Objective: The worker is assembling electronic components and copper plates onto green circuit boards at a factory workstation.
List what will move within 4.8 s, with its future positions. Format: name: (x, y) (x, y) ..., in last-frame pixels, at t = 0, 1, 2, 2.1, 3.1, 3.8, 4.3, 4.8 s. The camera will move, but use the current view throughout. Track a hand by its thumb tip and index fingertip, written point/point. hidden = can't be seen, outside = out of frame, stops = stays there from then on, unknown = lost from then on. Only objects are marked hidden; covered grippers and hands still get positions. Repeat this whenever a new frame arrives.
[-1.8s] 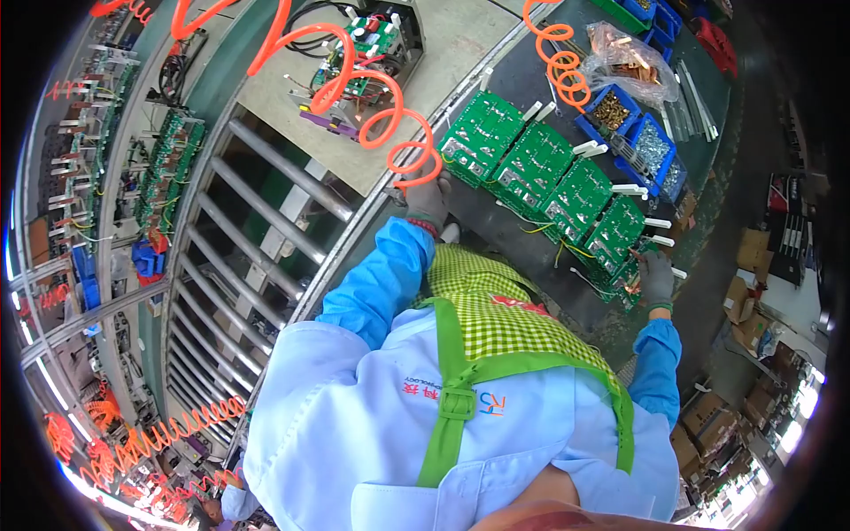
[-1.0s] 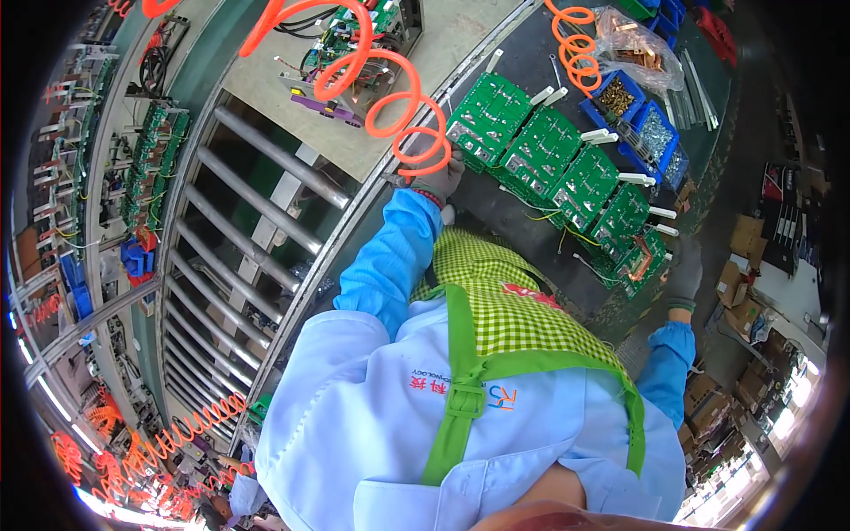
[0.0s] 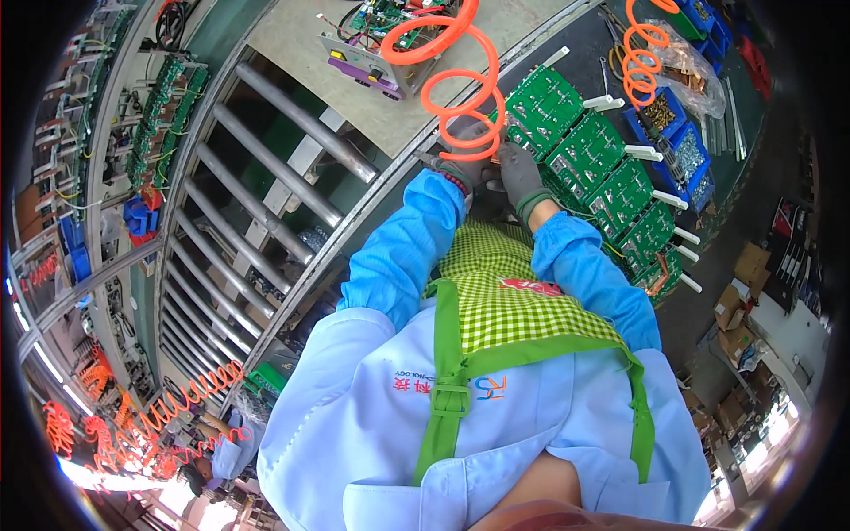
bent copper strip: (495, 154) (479, 155) hidden hidden hidden (480, 136) hidden hidden
left hand: (503, 129)/(500, 139) (486, 131)/(483, 147) (463, 128)/(462, 139) (464, 130)/(463, 141) (472, 134)/(469, 139) (482, 136)/(481, 141) (489, 149)/(490, 147) (486, 135)/(485, 145)
right hand: (499, 145)/(487, 148) (641, 199)/(634, 177) (694, 187)/(695, 184) (696, 189)/(698, 186) (682, 172)/(681, 158) (679, 169)/(679, 164) (673, 168)/(676, 158) (725, 150)/(727, 140)

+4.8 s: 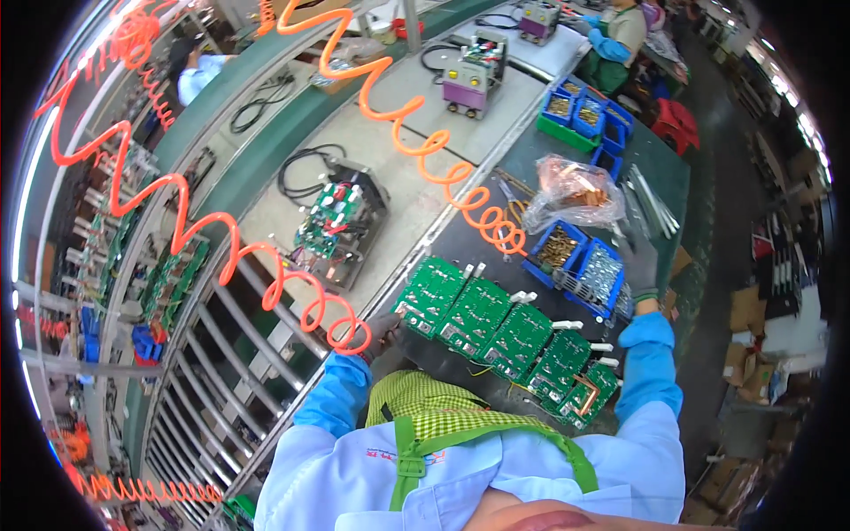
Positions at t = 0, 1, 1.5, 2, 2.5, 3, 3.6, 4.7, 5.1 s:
right hand: (616, 247)/(617, 236) (416, 290)/(419, 281) (412, 306)/(412, 298) (413, 301)/(415, 297) (414, 307)/(413, 299) (414, 307)/(415, 299) (407, 309)/(414, 303) (412, 312)/(418, 305) (414, 318)/(414, 306)

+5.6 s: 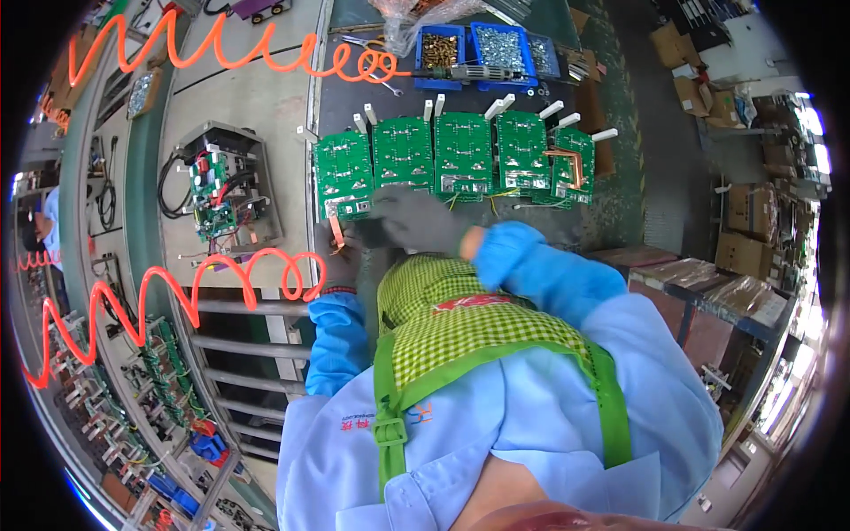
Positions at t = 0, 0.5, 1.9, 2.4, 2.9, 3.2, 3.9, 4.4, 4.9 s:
bent copper strip: (563, 155) (557, 154) (383, 218) (380, 232) hidden hidden hidden hidden hidden
left hand: (335, 225)/(340, 218) (389, 244)/(393, 237) (376, 208)/(386, 199) (386, 200)/(396, 206) (372, 218)/(377, 228) (364, 225)/(368, 230) (364, 241)/(366, 250) (362, 221)/(369, 235) (367, 224)/(372, 227)
right hand: (396, 218)/(385, 207) (566, 148)/(565, 141) (389, 215)/(391, 221) (387, 221)/(392, 226) (548, 37)/(543, 34) (543, 65)/(538, 58) (535, 69)/(533, 68) (513, 62)/(510, 60) (509, 62)/(508, 60)

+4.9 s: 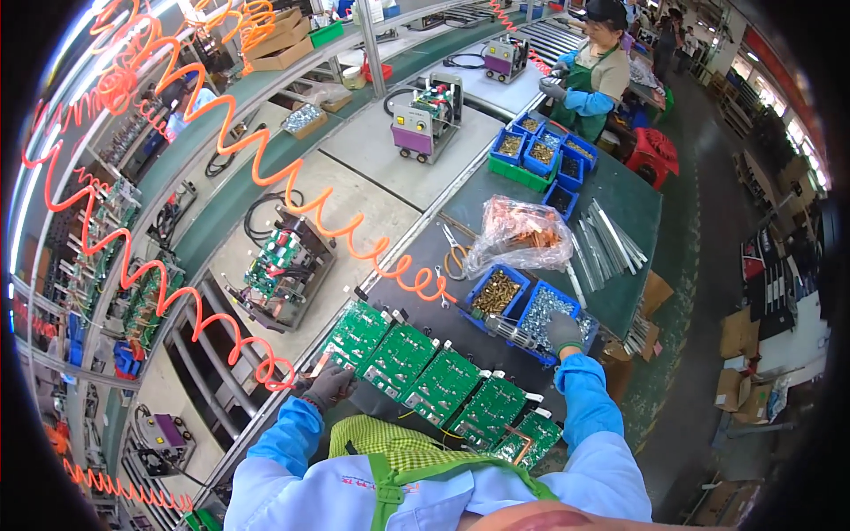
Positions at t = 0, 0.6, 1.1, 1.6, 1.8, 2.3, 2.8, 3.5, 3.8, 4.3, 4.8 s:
left hand: (352, 373)/(354, 377) (371, 370)/(370, 380) (372, 375)/(375, 375) (368, 370)/(373, 372) (367, 369)/(373, 373) (370, 365)/(375, 371) (369, 363)/(373, 373) (368, 368)/(372, 373) stops
right hand: (551, 324)/(553, 320) (361, 368)/(361, 357) (362, 364)/(363, 354) (364, 363)/(368, 351) (366, 366)/(372, 353) (370, 361)/(376, 356) (379, 358)/(380, 351) (366, 363)/(369, 359) (367, 366)/(369, 360) (366, 368)/(368, 363) (361, 363)/(368, 358)

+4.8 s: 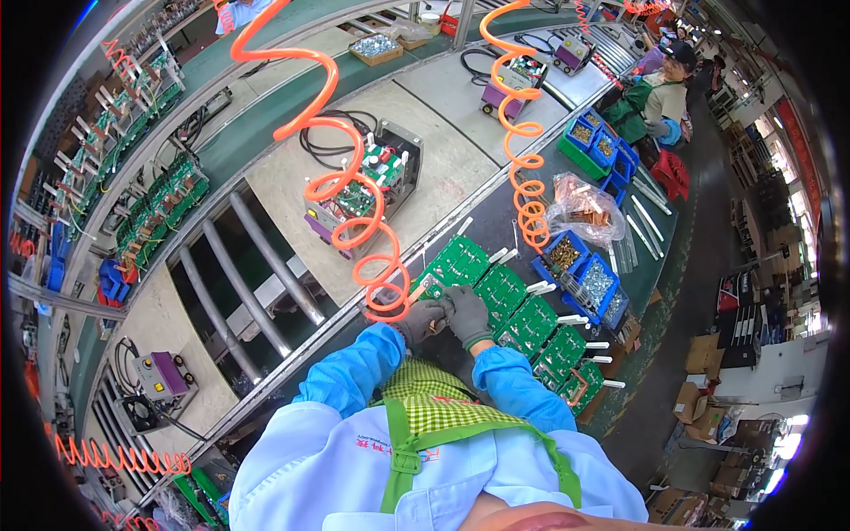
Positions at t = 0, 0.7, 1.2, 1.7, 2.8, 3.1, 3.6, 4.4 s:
bent copper strip: hidden hidden (584, 382) hidden (573, 396) (518, 397) (502, 392) (469, 329)
left hand: (444, 313)/(448, 312) (442, 316)/(446, 315) (429, 305)/(430, 307) (418, 305)/(423, 308) (447, 311)/(450, 310) (454, 303)/(455, 309) (461, 308)/(458, 317) (469, 328)/(469, 326)
right hand: (445, 301)/(450, 296) (447, 308)/(456, 304) (447, 307)/(451, 304) (573, 378)/(584, 370) (583, 379)/(582, 372) (524, 377)/(525, 370) (507, 373)/(508, 367) (468, 336)/(464, 338)

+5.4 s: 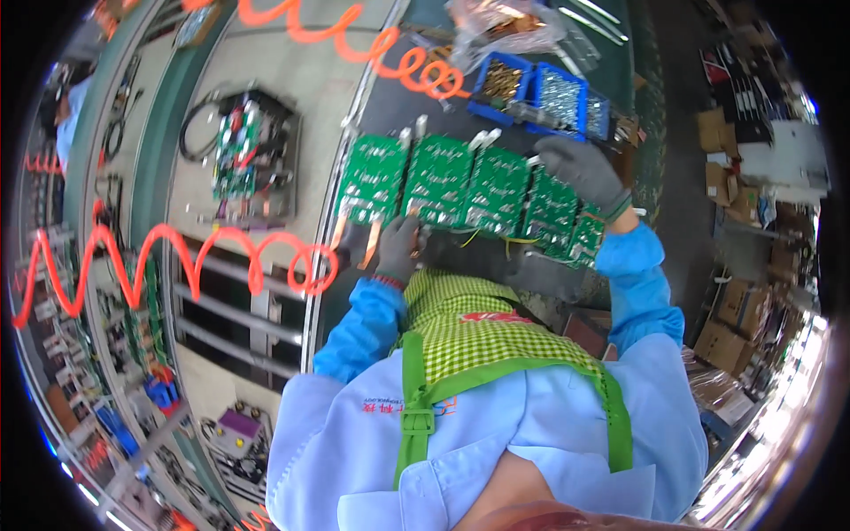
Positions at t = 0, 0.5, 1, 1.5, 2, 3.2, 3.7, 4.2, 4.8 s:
left hand: (415, 219)/(418, 224) (396, 227)/(400, 239) (392, 239)/(391, 243) (397, 227)/(399, 238) (403, 220)/(408, 233) (428, 227)/(430, 216) (422, 209)/(427, 216) (430, 229)/(431, 217) (430, 224)/(430, 219)
right hand: (545, 162)/(540, 152) (584, 125)/(581, 118) (584, 117)/(585, 110) (565, 111)/(559, 106) (560, 110)/(557, 106) (418, 205)/(414, 195) (420, 195)/(419, 187) (421, 203)/(421, 196) (423, 211)/(422, 205)

